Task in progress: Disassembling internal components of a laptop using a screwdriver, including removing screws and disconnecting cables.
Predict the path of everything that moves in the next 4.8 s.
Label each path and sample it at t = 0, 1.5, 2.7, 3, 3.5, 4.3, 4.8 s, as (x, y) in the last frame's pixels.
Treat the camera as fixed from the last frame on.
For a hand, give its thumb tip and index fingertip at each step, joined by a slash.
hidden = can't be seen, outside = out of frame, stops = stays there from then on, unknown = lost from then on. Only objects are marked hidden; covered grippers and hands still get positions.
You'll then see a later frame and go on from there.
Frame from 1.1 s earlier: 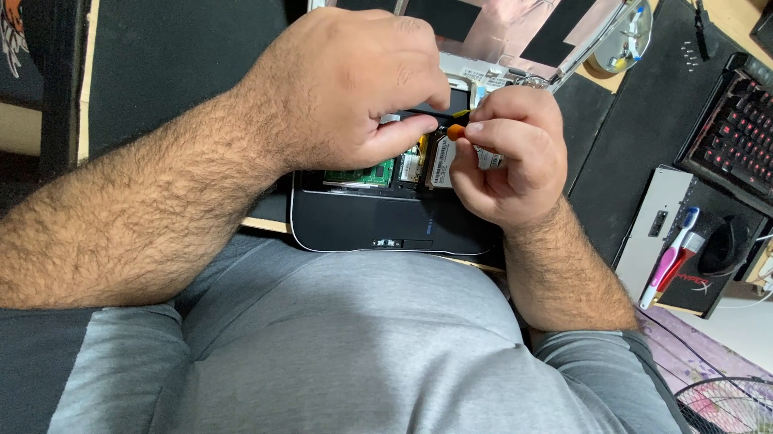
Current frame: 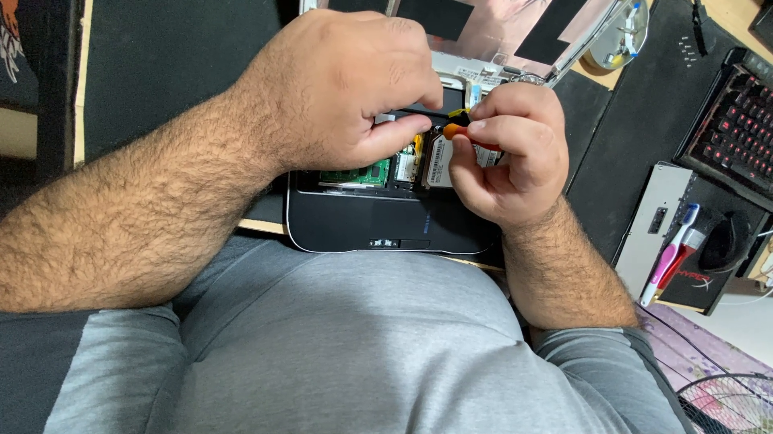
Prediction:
small orange-red screwdriver: (461, 134) (553, 141) (518, 175) (527, 173) (499, 195) (451, 189) (434, 189)
left hand: (428, 121)/(428, 107) (424, 121)/(428, 108) (413, 140)/(406, 130) (399, 143)/(387, 146) (407, 147)/(394, 149) (410, 161)/(395, 162) (422, 164)/(406, 158)
right hand: (461, 132)/(478, 129) (569, 136)/(581, 137) (501, 169)/(507, 179) (497, 166)/(517, 180) (496, 204)/(534, 203) (444, 194)/(472, 196) (443, 200)/(438, 195)

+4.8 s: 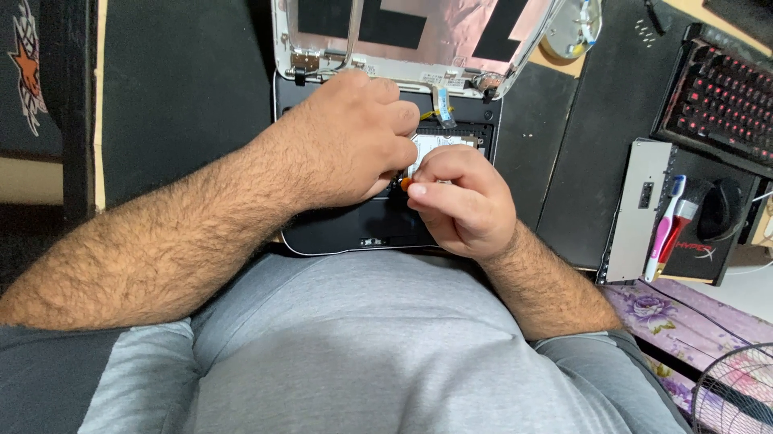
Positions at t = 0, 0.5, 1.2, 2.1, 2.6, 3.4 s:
left hand: (402, 167)/(387, 163) (385, 148)/(379, 154) (400, 119)/(396, 140) (400, 144)/(391, 151) (404, 155)/(398, 151) (388, 161)/(373, 160)
right hand: (419, 195)/(412, 189) (426, 197)/(419, 187) (422, 201)/(412, 187) (419, 201)/(411, 190) (414, 195)/(410, 189) (427, 183)/(433, 175)

